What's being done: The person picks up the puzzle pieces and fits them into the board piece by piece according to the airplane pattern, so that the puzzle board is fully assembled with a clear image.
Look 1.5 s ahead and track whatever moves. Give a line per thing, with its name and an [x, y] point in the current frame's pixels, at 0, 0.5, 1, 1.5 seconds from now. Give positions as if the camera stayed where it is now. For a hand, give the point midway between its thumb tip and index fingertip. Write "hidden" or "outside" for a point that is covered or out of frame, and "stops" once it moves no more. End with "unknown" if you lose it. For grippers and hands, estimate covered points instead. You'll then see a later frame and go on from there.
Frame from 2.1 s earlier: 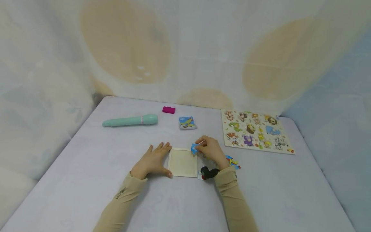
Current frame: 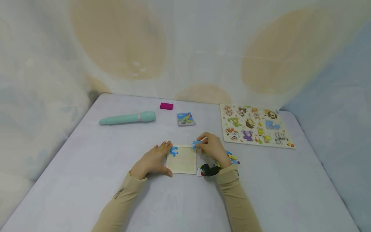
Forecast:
blue sky edge puzzle piece: [197, 144] [182, 149] stops
right hand: [198, 143] [182, 148] stops

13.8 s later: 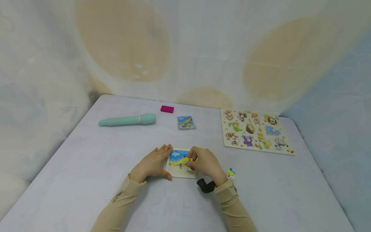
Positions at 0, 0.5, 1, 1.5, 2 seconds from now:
white and red corner puzzle piece: [191, 166] [178, 166] [175, 167] [174, 170] [173, 170]
right hand: [189, 162] [176, 161] [176, 161] [173, 164] [172, 169]

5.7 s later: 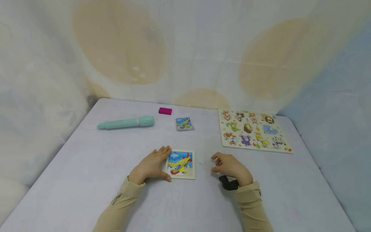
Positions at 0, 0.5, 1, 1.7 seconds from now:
yellow wingtip corner puzzle piece: hidden [227, 168] [215, 157] [209, 157]

